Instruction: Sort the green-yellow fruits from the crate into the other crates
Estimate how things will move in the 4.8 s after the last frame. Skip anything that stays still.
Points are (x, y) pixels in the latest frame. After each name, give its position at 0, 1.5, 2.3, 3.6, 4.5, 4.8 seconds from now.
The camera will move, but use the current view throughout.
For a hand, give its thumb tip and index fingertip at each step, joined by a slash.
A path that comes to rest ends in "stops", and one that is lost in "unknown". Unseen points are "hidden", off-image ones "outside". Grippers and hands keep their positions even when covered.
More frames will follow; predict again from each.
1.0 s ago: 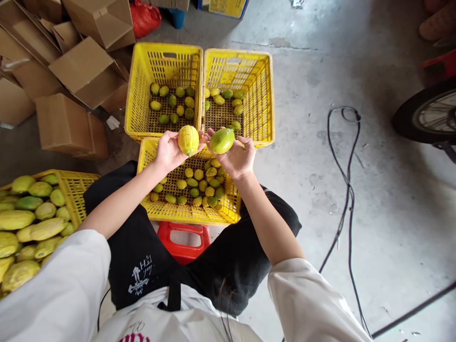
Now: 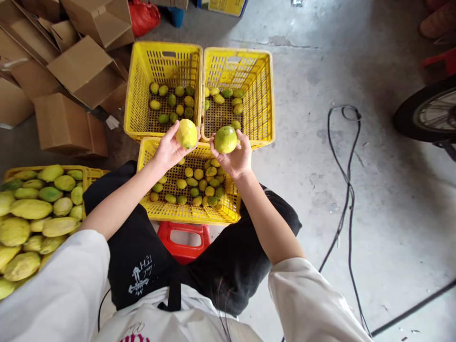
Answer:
yellow ridged fruit: (187, 134) (189, 139) (193, 142) (191, 140) (187, 138) (187, 143)
glossy green fruit: (226, 140) (223, 139) (221, 144) (215, 141) (228, 139) (224, 143)
left hand: (177, 119)/(191, 120) (180, 121)/(195, 124) (185, 128)/(199, 127) (187, 121)/(200, 129) (187, 124)/(193, 125) (191, 126)/(195, 127)
right hand: (237, 126)/(224, 130) (238, 127)/(223, 126) (229, 127)/(219, 126) (225, 131)/(215, 131) (238, 126)/(224, 128) (230, 126)/(219, 131)

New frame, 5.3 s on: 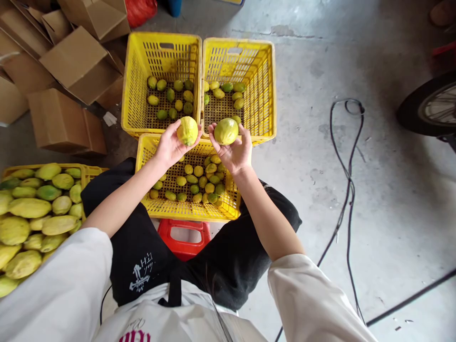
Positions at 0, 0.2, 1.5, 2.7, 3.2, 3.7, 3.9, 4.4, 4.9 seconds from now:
yellow ridged fruit: (187, 131) (186, 137) (188, 135) (190, 137) (191, 139) (187, 140) (187, 140) (191, 135) (197, 142)
glossy green fruit: (226, 132) (227, 143) (214, 142) (218, 134) (218, 138) (216, 137) (216, 139) (212, 133) (216, 137)
left hand: (180, 118)/(190, 118) (184, 120)/(190, 119) (177, 117)/(193, 122) (187, 120)/(195, 120) (189, 122)/(197, 126) (191, 124)/(195, 124) (192, 122)/(197, 125) (191, 120)/(197, 121) (194, 129)/(201, 127)
right hand: (236, 120)/(224, 122) (234, 121)/(226, 126) (225, 129)/(217, 128) (229, 126)/(220, 124) (226, 127)/(220, 125) (220, 127)/(214, 129) (220, 128)/(215, 130) stops

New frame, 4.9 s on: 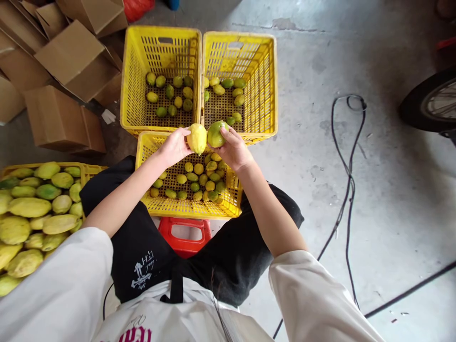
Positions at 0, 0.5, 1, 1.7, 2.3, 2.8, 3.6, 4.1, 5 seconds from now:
yellow ridged fruit: (197, 139) (188, 139) (193, 136) (192, 139) (195, 136) (193, 136) (196, 138) stops
left hand: (194, 126)/(202, 124) (198, 130)/(194, 130) (189, 135)/(192, 127) (199, 132)/(195, 127) (196, 136)/(192, 119) (194, 131)/(195, 120) unknown
right hand: (219, 126)/(219, 126) (212, 128)/(208, 131) (214, 128)/(209, 132) (215, 124)/(205, 135) (222, 123)/(214, 128) (215, 127)/(211, 131) (217, 123)/(210, 130) (220, 127)/(220, 123) (231, 126)/(220, 117)

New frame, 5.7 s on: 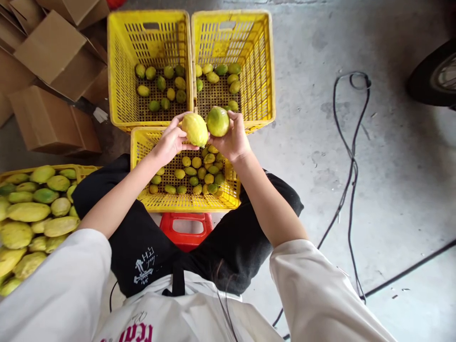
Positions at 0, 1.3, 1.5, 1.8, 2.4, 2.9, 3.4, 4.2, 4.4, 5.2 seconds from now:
yellow ridged fruit: (195, 129) (184, 121) (185, 123) (184, 124) (186, 123) (186, 122) (189, 128) (184, 123) (192, 129) (186, 127)
glossy green fruit: (217, 121) (208, 123) (209, 124) (208, 121) (209, 119) (209, 116) (210, 123) (207, 121) (213, 121) (210, 119)
left hand: (188, 129)/(192, 114) (186, 120)/(179, 109) (188, 122)/(182, 109) (179, 122)/(185, 108) (189, 126)/(183, 103) (180, 123)/(185, 100) (191, 133)/(187, 112) (182, 121)/(184, 110) (192, 130)/(185, 111) (183, 120)/(184, 111)
right hand: (225, 105)/(214, 111) (209, 118)/(215, 114) (208, 116)/(209, 105) (216, 110)/(207, 103) (211, 116)/(213, 111) (216, 117)/(210, 98) (210, 119)/(203, 110) (212, 118)/(206, 106) (215, 112)/(210, 103) (214, 113)/(207, 98)

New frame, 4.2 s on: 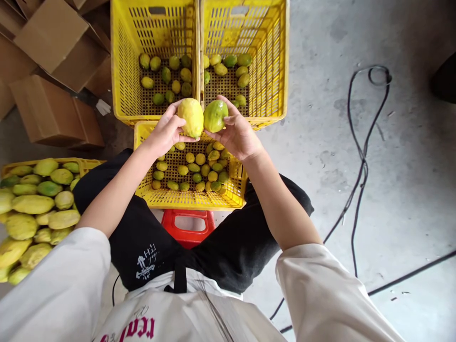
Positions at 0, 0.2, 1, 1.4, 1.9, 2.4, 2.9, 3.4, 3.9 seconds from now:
yellow ridged fruit: (190, 118) (198, 124) (191, 122) (194, 129) (189, 124) (195, 124) (180, 141) (183, 144) (166, 73)
glossy green fruit: (215, 116) (221, 116) (218, 114) (218, 117) (215, 113) (217, 119) (214, 133) (207, 95) hidden
left hand: (189, 116)/(191, 103) (199, 125)/(192, 105) (190, 115)/(190, 105) (199, 120)/(198, 117) (182, 117)/(193, 117) (199, 117)/(189, 111) (181, 123)/(183, 132) (180, 134)/(183, 137) (128, 82)/(150, 72)
right hand: (222, 112)/(214, 99) (225, 106)/(219, 96) (224, 108)/(216, 91) (217, 114)/(213, 97) (226, 106)/(215, 92) (221, 110)/(215, 101) (221, 124)/(218, 126) (245, 111)/(238, 106) (249, 108)/(242, 107)

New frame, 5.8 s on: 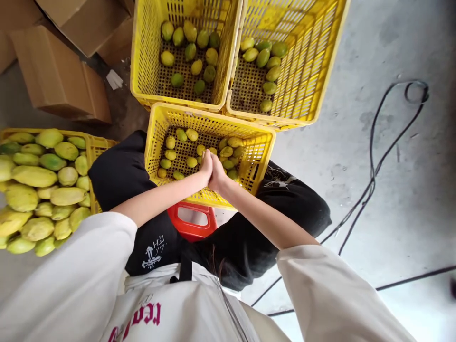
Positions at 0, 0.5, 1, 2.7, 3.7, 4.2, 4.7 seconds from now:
yellow-green oval fruit: hidden hidden hidden (253, 146) (270, 137) (236, 155) (232, 175)
yellow oval fruit: hidden hidden hidden (213, 150) (217, 136) (210, 153) (186, 173)

